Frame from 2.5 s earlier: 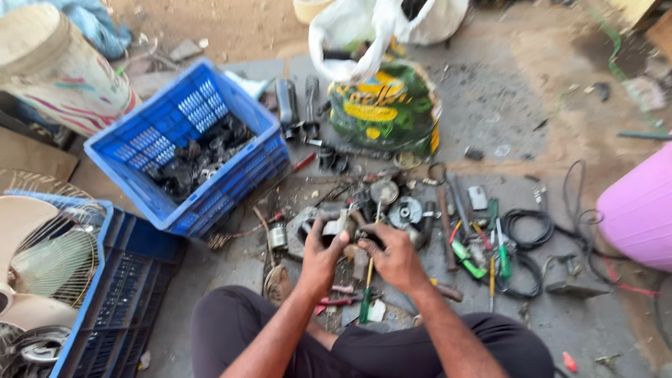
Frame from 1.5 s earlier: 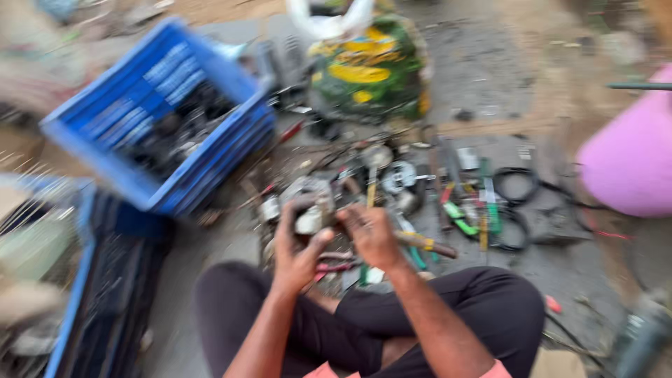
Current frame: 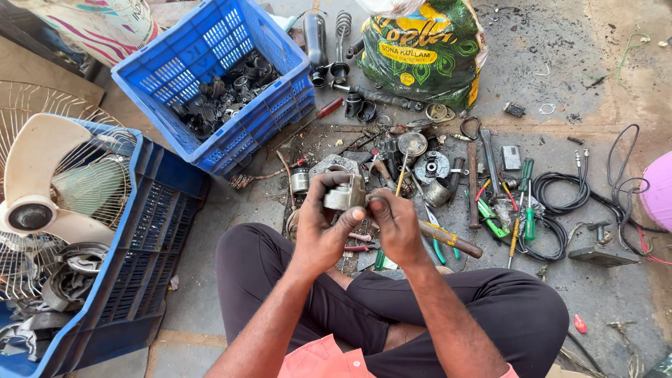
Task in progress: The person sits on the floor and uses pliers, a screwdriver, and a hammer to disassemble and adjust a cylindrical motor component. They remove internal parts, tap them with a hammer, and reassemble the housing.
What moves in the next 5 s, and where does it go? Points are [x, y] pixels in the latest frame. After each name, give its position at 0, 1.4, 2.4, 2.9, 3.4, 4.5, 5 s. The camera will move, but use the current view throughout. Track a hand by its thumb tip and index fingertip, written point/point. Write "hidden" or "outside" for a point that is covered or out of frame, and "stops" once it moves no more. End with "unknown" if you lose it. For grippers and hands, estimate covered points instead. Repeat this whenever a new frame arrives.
cylindrical metal motor housing: [345, 195] [342, 212] hidden hidden [339, 168] [338, 182] [350, 208]
pliers with red and pink handles: [360, 243] [360, 243] hidden hidden [450, 191] [393, 233] [378, 263]
left hand: [363, 212]/[348, 180] [356, 224]/[341, 199] [373, 130]/[378, 123] [383, 106]/[393, 98] [325, 163]/[334, 154] [338, 184]/[339, 171] [367, 223]/[353, 196]
right hand: [375, 202]/[368, 207] [367, 212]/[363, 223] unknown

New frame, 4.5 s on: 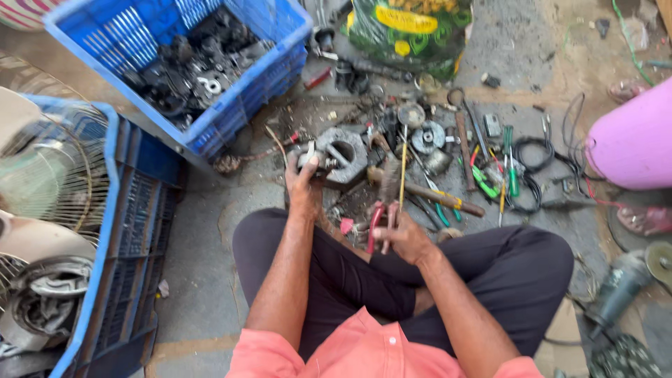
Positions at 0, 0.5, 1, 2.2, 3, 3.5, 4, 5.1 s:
cylindrical metal motor housing: [311, 161] [336, 185] [349, 195] [359, 204] [370, 199] [366, 239] [376, 214] [389, 236]
pliers with red and pink handles: [385, 205] [374, 233] [372, 239] [379, 239] [392, 229] [421, 230] [392, 246] [437, 226]
left hand: [312, 162]/[310, 149] [356, 198]/[336, 172] [373, 211]/[350, 182] [382, 222]/[363, 191] [398, 209]/[357, 174] [371, 203]/[380, 224] [379, 235]/[402, 200] [394, 206]/[402, 232]
right hand: [377, 231]/[368, 212] [372, 251]/[353, 229] [376, 275]/[362, 227] [382, 267]/[372, 218] [383, 246]/[384, 236] [422, 236]/[422, 206] [383, 254]/[383, 249] [428, 225]/[435, 205]

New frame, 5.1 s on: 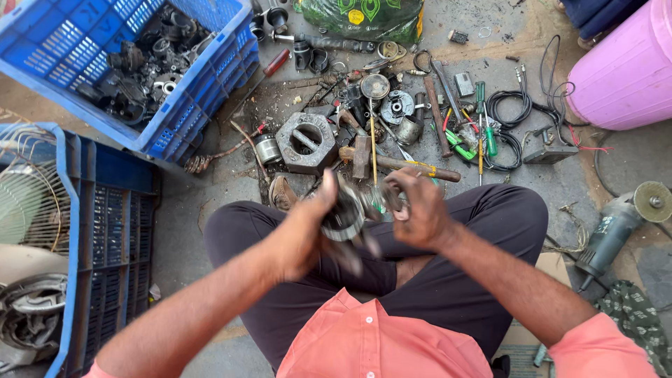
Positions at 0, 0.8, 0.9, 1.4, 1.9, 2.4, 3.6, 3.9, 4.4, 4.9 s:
cylindrical metal motor housing: [342, 216] [334, 196] [331, 189] [331, 207] [334, 217] [338, 189] [335, 221] [336, 182] [338, 190] [341, 197]
pliers with red and pink handles: [396, 200] [369, 221] [371, 215] [372, 213] [372, 254] [381, 224] [386, 211] [379, 203] [385, 230] [392, 196]
left hand: [340, 186]/[360, 210] [349, 207]/[340, 171] [342, 186]/[337, 176] [329, 216]/[321, 182] [326, 228]/[349, 218] [361, 216]/[340, 170] [321, 193]/[353, 204] [336, 232]/[323, 175] [343, 197]/[361, 168] [338, 158]/[362, 185]
right hand: [386, 199]/[388, 178] [366, 246]/[366, 238] [367, 239]/[369, 228] [371, 227]/[370, 213] [363, 267]/[362, 261] [376, 248]/[372, 236] [388, 217]/[384, 194] [372, 230]/[372, 221] [374, 251]/[372, 245] [386, 210]/[389, 185]

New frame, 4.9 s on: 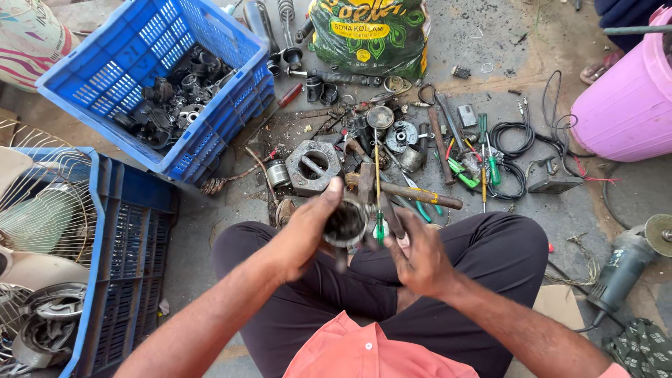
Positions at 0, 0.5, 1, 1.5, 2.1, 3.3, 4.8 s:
cylindrical metal motor housing: [344, 224] [346, 200] [355, 200] [364, 199] [356, 200] [339, 203] [329, 183]
pliers with red and pink handles: [395, 224] [393, 227] [394, 268] [409, 241] [403, 200] [372, 200] [360, 201]
left hand: [342, 188]/[365, 213] [350, 244]/[353, 193] [351, 244]/[381, 231] [365, 205]/[373, 165] [326, 193]/[357, 208] [318, 194]/[338, 190] [360, 206]/[323, 166]
right hand: [389, 237]/[392, 213] [383, 248]/[380, 238] [378, 275]/[378, 275] [398, 252]/[394, 249] [393, 227]/[396, 210] [370, 221]/[372, 200] [375, 234]/[360, 212]

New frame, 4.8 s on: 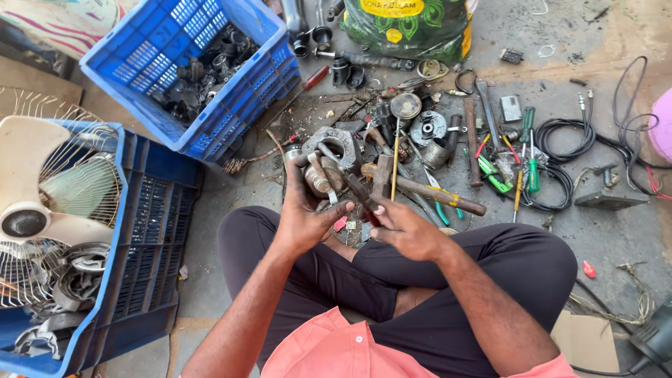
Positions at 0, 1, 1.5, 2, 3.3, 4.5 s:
cylindrical metal motor housing: [322, 177] [353, 190] [336, 182] [330, 179] [334, 206] [336, 210]
pliers with red and pink handles: [362, 196] [398, 180] [409, 160] [441, 150] [423, 171] [421, 175]
left hand: [352, 204]/[318, 158] [376, 222]/[356, 170] [350, 197]/[339, 170] [307, 163]/[340, 151] [294, 182]/[356, 182] [278, 201]/[368, 198]
right hand: [373, 233]/[362, 207] [374, 197]/[384, 176] [384, 181]/[393, 160] [432, 148]/[438, 142] [409, 182]/[405, 182] [414, 185]/[404, 183]

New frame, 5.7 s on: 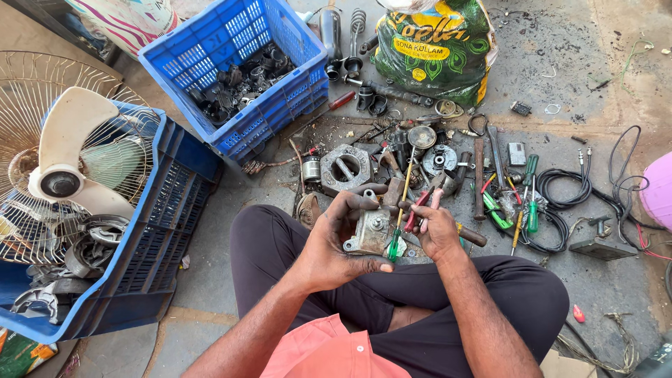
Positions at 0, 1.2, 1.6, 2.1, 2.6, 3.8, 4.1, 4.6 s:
cylindrical metal motor housing: [372, 230] [341, 224] [342, 225] [346, 224] [352, 222] [333, 223] [333, 215] [336, 225]
pliers with red and pink handles: [427, 203] [392, 246] [386, 251] [389, 249] [387, 252] [451, 233] [387, 244] [375, 251]
left hand: [388, 270]/[375, 208] [363, 245]/[341, 189] [344, 251]/[352, 204] [348, 250]/[355, 201] [350, 241]/[368, 202] [322, 196]/[354, 218] [326, 206]/[348, 208] [349, 230]/[341, 202]
right hand: [417, 208]/[417, 211] [393, 270]/[400, 227] [383, 283]/[393, 236] [389, 283]/[390, 249] [382, 290]/[387, 250] [417, 260]/[430, 236] [387, 275]/[390, 260] [375, 281]/[377, 251]

